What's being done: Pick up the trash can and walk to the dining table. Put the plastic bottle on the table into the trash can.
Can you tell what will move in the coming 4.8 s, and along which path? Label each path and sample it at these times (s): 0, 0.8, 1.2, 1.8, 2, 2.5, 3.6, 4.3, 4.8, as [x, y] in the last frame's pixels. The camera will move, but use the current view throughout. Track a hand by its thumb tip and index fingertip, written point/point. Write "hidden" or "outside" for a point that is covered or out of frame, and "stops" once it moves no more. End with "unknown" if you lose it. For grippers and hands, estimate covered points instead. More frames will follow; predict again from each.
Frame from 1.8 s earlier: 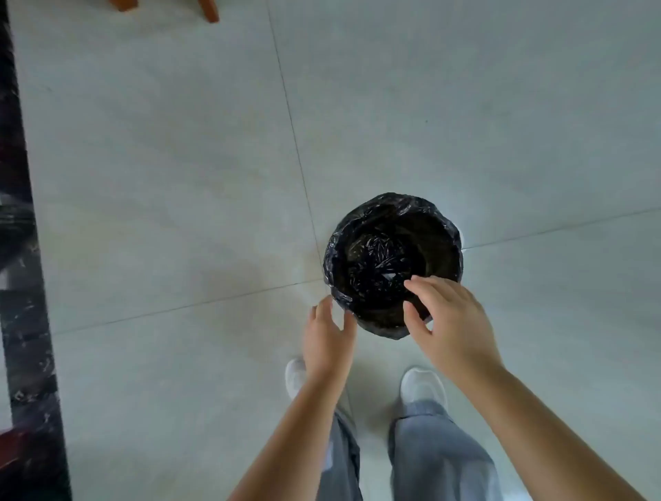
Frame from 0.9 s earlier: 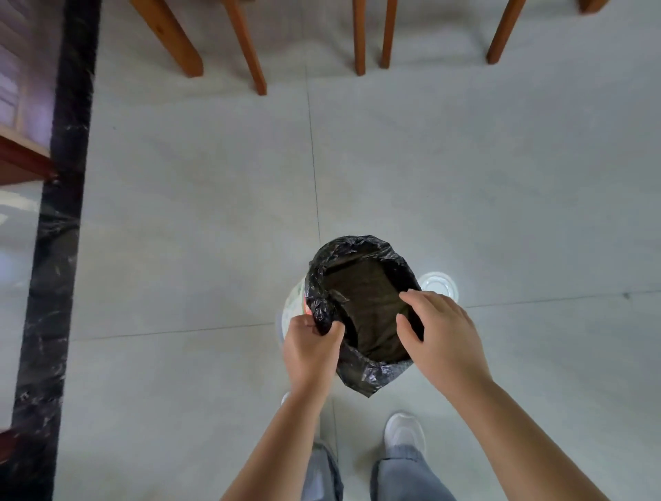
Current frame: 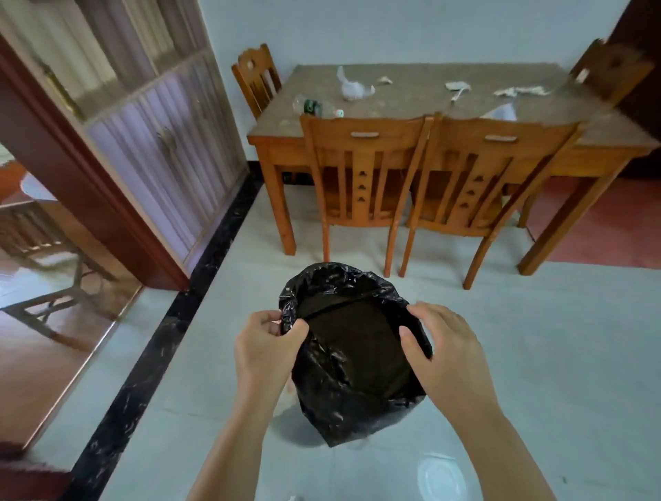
trash can with black liner: [353, 346] [206, 194] [241, 126] [232, 56] [229, 45] [244, 34] [256, 39] [243, 39] [224, 29]
plastic bottle with green label: [315, 107] [315, 107] [315, 107] [315, 107] [315, 107] [315, 105] [328, 114] [269, 72] [250, 89]
left hand: [297, 317]/[280, 308] [186, 195]/[164, 184] [214, 134]/[205, 129] [214, 64]/[207, 56] [216, 48]/[211, 39] [234, 31]/[230, 30] [246, 38]/[243, 32] [233, 34]/[228, 29] [216, 34]/[209, 23]
right hand: [404, 330]/[407, 307] [253, 185]/[259, 170] [289, 119]/[293, 111] [284, 78]/[287, 73] [282, 74]/[285, 69] [305, 84]/[310, 81] [311, 102]/[324, 95] [263, 54]/[267, 44] [238, 66]/[241, 60]

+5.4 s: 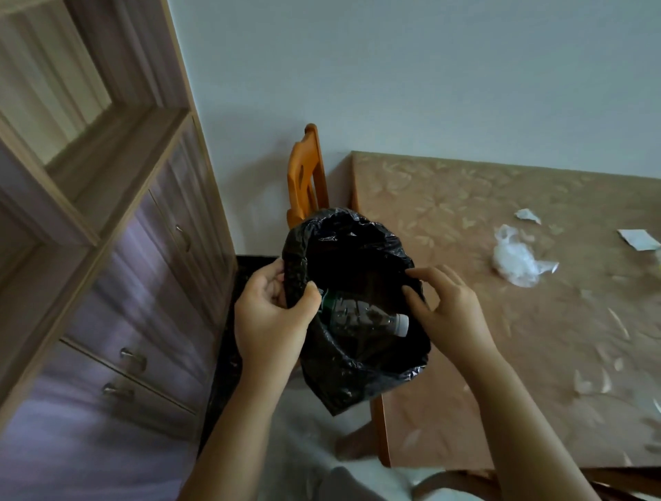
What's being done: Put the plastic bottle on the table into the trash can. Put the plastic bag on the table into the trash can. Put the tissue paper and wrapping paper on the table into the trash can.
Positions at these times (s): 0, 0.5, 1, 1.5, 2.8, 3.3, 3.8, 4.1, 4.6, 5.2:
trash can with black liner: [354, 303] [417, 230] [433, 195] [439, 165] [460, 155] [443, 149] [426, 145] [422, 140] [469, 121] [509, 124]
crumpled clear plastic bag: [517, 260] [517, 260] [517, 260] [517, 260] [524, 204] [465, 146] [431, 134] [429, 123] stops
left hand: [312, 283]/[292, 259] [388, 204]/[382, 182] [405, 165]/[403, 149] [428, 145]/[427, 130] [446, 130]/[446, 120] [432, 124]/[431, 111] [413, 121]/[416, 109] [407, 115]/[408, 103] [461, 101]/[459, 96] [500, 107]/[502, 99]
right hand: [405, 286]/[405, 270] [482, 251]/[486, 243] [494, 259]/[499, 253] [499, 239]/[508, 234] [533, 210]/[533, 200] [481, 157]/[475, 139] [438, 143]/[437, 126] [458, 143]/[458, 129] [518, 192]/[521, 186] [527, 210]/[531, 209]

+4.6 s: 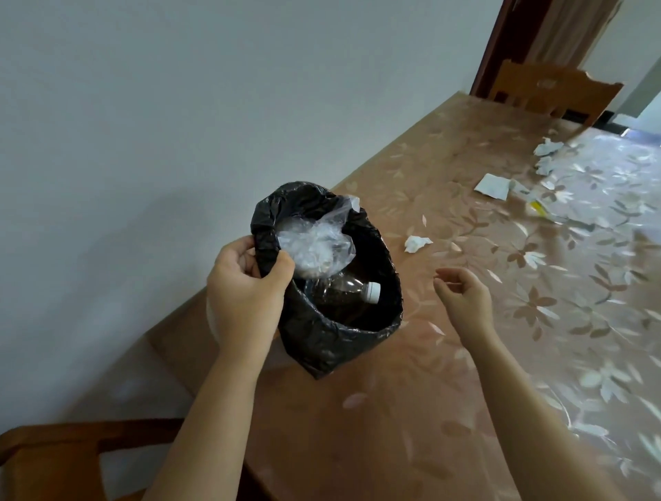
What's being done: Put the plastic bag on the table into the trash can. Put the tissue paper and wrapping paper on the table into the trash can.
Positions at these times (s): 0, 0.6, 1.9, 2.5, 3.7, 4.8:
trash can with black liner: [326, 275] [360, 205] [360, 335] outside hidden outside
small white tissue scrap: [416, 244] [413, 242] [456, 327] outside hidden hidden
left hand: [283, 251]/[268, 237] [328, 186]/[323, 176] [309, 309]/[295, 288] outside/[293, 498] unknown
right hand: [436, 280]/[434, 270] [414, 242]/[414, 235] [463, 328]/[467, 330] outside unknown

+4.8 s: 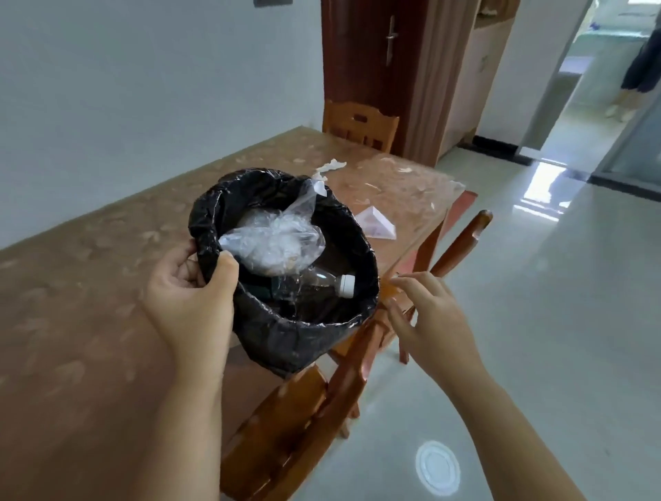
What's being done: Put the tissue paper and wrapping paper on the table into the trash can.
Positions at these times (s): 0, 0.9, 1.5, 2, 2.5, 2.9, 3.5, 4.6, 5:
trash can with black liner: [286, 265] [278, 197] [350, 184] [362, 185] [366, 180] [374, 186] [376, 184] [456, 131] [459, 116]
folded white paper sheet: [375, 223] [375, 223] [375, 223] [365, 231] [350, 177] [352, 210] [353, 236] [385, 149] [385, 149]
left hand: [224, 251]/[216, 234] [247, 194]/[234, 194] [332, 185]/[330, 185] [346, 190]/[340, 182] [342, 189]/[344, 175] [348, 190]/[340, 184] [351, 190]/[347, 184] [439, 129]/[433, 126] [447, 110]/[438, 109]
right hand: [386, 301]/[387, 284] [359, 205]/[353, 199] [377, 205]/[370, 196] [374, 217]/[368, 208] [378, 158]/[369, 139] [385, 176]/[362, 159] [388, 201]/[359, 194] [466, 138]/[461, 135] [474, 118]/[470, 117]

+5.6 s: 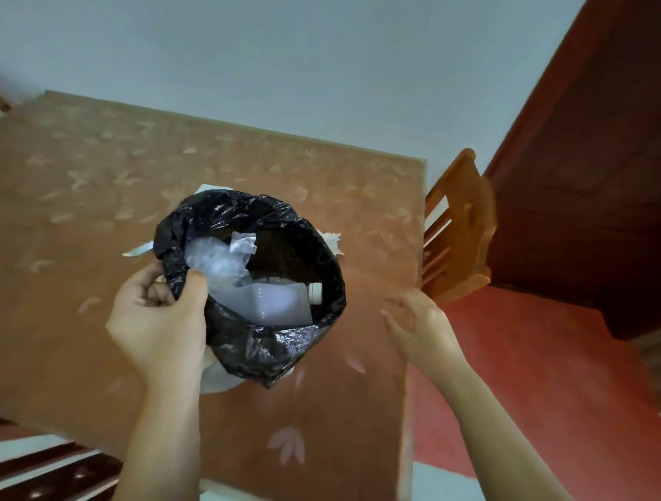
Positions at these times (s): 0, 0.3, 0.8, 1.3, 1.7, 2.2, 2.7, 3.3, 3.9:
trash can with black liner: [251, 281] [258, 260] [277, 256] [282, 277] [287, 305] [307, 378] [323, 444] [251, 282] [207, 257]
long crumpled white tissue: [332, 243] [332, 243] [316, 239] [315, 253] [323, 252] [303, 307] [316, 404] hidden hidden
left hand: [189, 267]/[174, 256] [199, 262]/[180, 257] [233, 266]/[200, 272] [233, 302]/[205, 304] [229, 341]/[195, 345] [232, 434]/[195, 447] outside [194, 321]/[162, 329] [150, 280]/[122, 288]
right hand: [384, 311]/[382, 299] [355, 265]/[352, 255] [329, 244]/[325, 232] [333, 262]/[326, 258] [336, 260]/[333, 257] [340, 315]/[338, 316] [337, 359]/[322, 354] [293, 223]/[286, 218] [269, 241]/[264, 235]

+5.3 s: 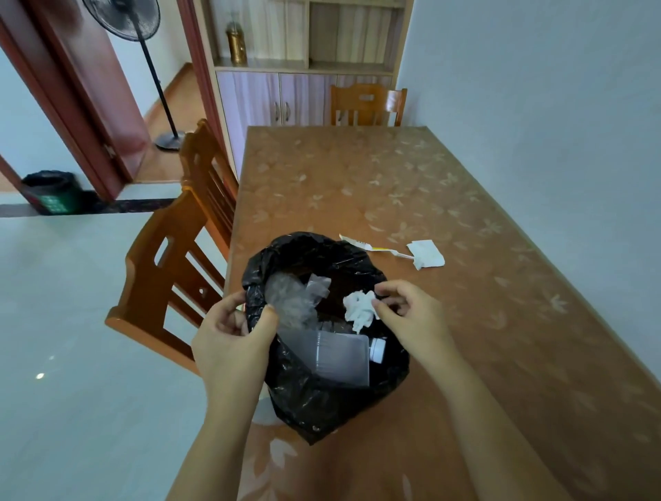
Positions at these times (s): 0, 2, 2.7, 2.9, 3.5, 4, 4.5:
trash can with black liner: [325, 331] [344, 217] [340, 235] [335, 245] [334, 259] [332, 301] [311, 311]
crumpled white tissue wad: [359, 309] [365, 208] stops
white and yellow wrapper strip: [376, 249] [387, 248] [391, 246] [396, 246] [410, 229] [357, 242] [341, 289]
left hand: [266, 302]/[252, 287] [317, 197]/[303, 190] [302, 218]/[294, 207] [282, 217]/[270, 207] [289, 241]/[276, 228] [280, 277]/[267, 264] [247, 283]/[235, 271]
right hand: [373, 301]/[371, 290] [402, 260]/[404, 257] [407, 271]/[412, 267] [406, 271]/[408, 273] [417, 258]/[417, 257] [382, 281]/[384, 281] [385, 321]/[389, 322]

